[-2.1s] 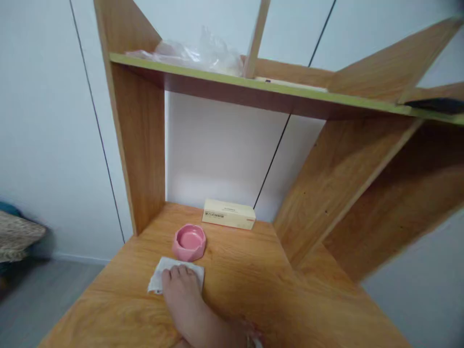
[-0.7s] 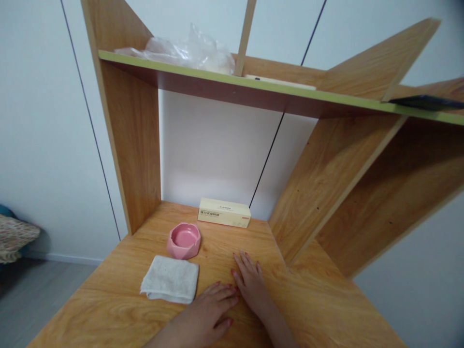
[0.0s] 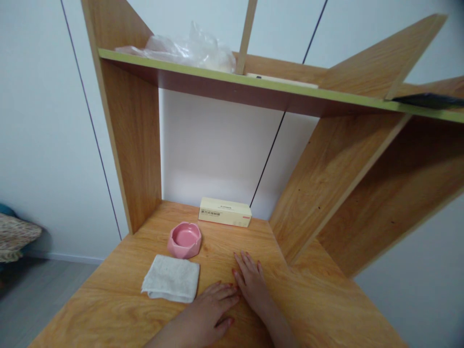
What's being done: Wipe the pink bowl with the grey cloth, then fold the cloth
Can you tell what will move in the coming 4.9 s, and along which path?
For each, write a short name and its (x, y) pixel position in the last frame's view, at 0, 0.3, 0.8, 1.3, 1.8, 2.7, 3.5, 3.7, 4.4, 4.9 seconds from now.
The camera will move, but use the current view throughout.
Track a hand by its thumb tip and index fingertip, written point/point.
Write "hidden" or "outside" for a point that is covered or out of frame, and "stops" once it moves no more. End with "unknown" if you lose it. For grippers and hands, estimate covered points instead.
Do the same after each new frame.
grey cloth: (172, 278) (172, 278) (172, 278) (172, 278) (172, 278) (172, 278) (172, 278) (172, 278) (185, 278) (229, 270)

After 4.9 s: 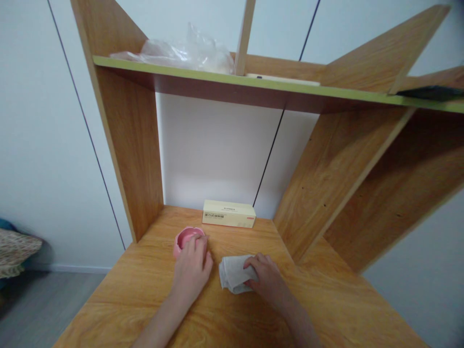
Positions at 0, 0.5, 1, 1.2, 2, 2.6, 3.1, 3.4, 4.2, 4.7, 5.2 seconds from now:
pink bowl: (189, 243) (192, 245) (215, 255) (220, 265) (229, 273) (232, 277) (232, 264) stops
grey cloth: (238, 274) (254, 270) (265, 249) (246, 259) (264, 274) (263, 272) (263, 272) (256, 267) (259, 264) (260, 265) (255, 266)
left hand: (206, 254)/(209, 242) (185, 244)/(181, 242) (207, 252)/(205, 244) (212, 261)/(211, 247) (225, 283)/(227, 250) (228, 283)/(230, 253) (236, 278)/(219, 249) (233, 274)/(218, 252) (227, 283)/(220, 253) (230, 277)/(215, 250) (238, 281)/(223, 258)
right hand: (251, 281)/(246, 271) (272, 249)/(270, 249) (268, 245)/(266, 243) (246, 261)/(240, 257) (240, 273)/(245, 251) (242, 266)/(244, 249) (245, 262)/(248, 249) (248, 261)/(256, 244) (250, 262)/(254, 244) (247, 262)/(250, 245) (247, 260)/(255, 243)

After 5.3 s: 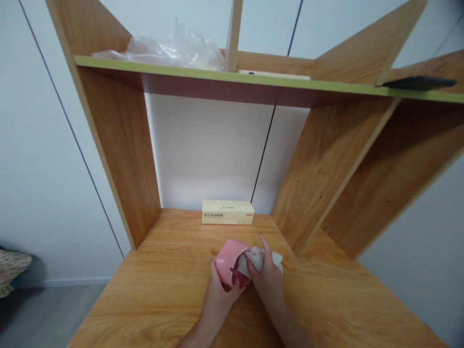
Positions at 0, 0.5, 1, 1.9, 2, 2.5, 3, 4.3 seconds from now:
grey cloth: (259, 260) (260, 261) (267, 253) (260, 261) (263, 260) (263, 261) (267, 259) (263, 264)
left hand: (241, 278)/(226, 259) (240, 282)/(229, 261) (242, 287)/(233, 263) (239, 280)/(226, 268) (238, 281)/(227, 270) (239, 281)/(228, 265) (241, 287)/(231, 261) (239, 287)/(230, 267)

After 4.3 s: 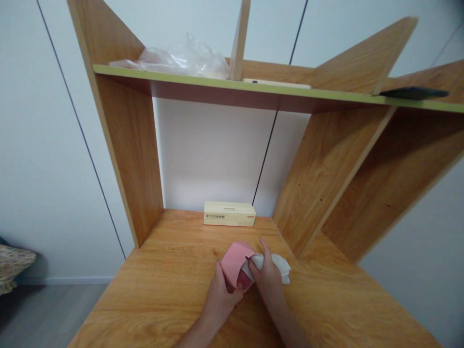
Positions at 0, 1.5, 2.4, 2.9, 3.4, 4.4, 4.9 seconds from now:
pink bowl: (239, 266) (239, 263) (243, 256) (240, 263) (242, 268) (238, 258) (238, 262)
grey cloth: (264, 265) hidden (263, 271) (262, 266) (280, 273) (259, 274) (258, 276)
left hand: (240, 288)/(231, 267) (242, 285)/(230, 268) (247, 284)/(229, 256) (240, 288)/(229, 261) (239, 289)/(232, 260) (244, 280)/(231, 268) (242, 286)/(230, 269)

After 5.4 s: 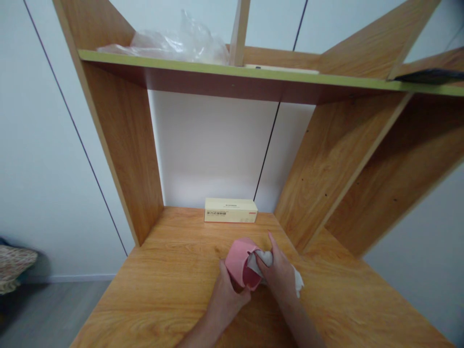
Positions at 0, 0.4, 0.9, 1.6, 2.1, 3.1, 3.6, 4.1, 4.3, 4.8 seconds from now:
pink bowl: (244, 264) (244, 263) (239, 257) (245, 266) (240, 257) (247, 253) (242, 257) (244, 262) (246, 264) (239, 258)
grey cloth: (268, 266) (277, 271) (264, 271) (279, 271) (263, 273) (270, 271) (264, 275) (273, 272) (272, 274) (264, 275)
left hand: (246, 287)/(235, 265) (248, 282)/(236, 261) (246, 276)/(232, 263) (248, 281)/(235, 256) (247, 279)/(235, 260) (249, 279)/(230, 253) (245, 280)/(234, 266) unknown
right hand: (258, 253)/(268, 234) (259, 253)/(265, 237) (254, 254)/(263, 237) (258, 253)/(265, 236) (253, 254)/(258, 237) (260, 251)/(267, 235) (254, 255)/(260, 238) (260, 254)/(266, 237) stops

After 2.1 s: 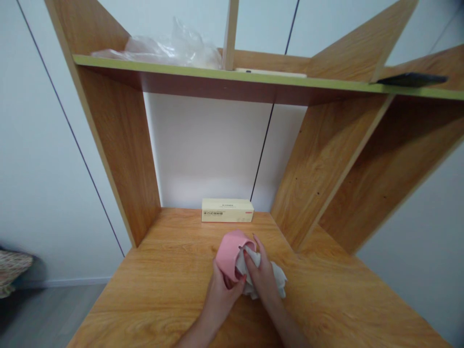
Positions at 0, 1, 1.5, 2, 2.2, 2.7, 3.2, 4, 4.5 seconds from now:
pink bowl: (235, 255) (242, 252) (237, 256) (239, 261) (241, 263) (234, 257) (237, 262) (216, 246) (256, 245)
grey cloth: (258, 271) (264, 269) (259, 273) (268, 270) (267, 272) (259, 273) (263, 263) (248, 320) (248, 320)
right hand: (248, 253)/(254, 236) (255, 250)/(262, 234) (250, 254)/(255, 237) (255, 253)/(261, 236) (256, 253)/(260, 235) (250, 253)/(259, 236) (261, 245)/(267, 236) (247, 269)/(245, 265) (268, 247)/(267, 241)

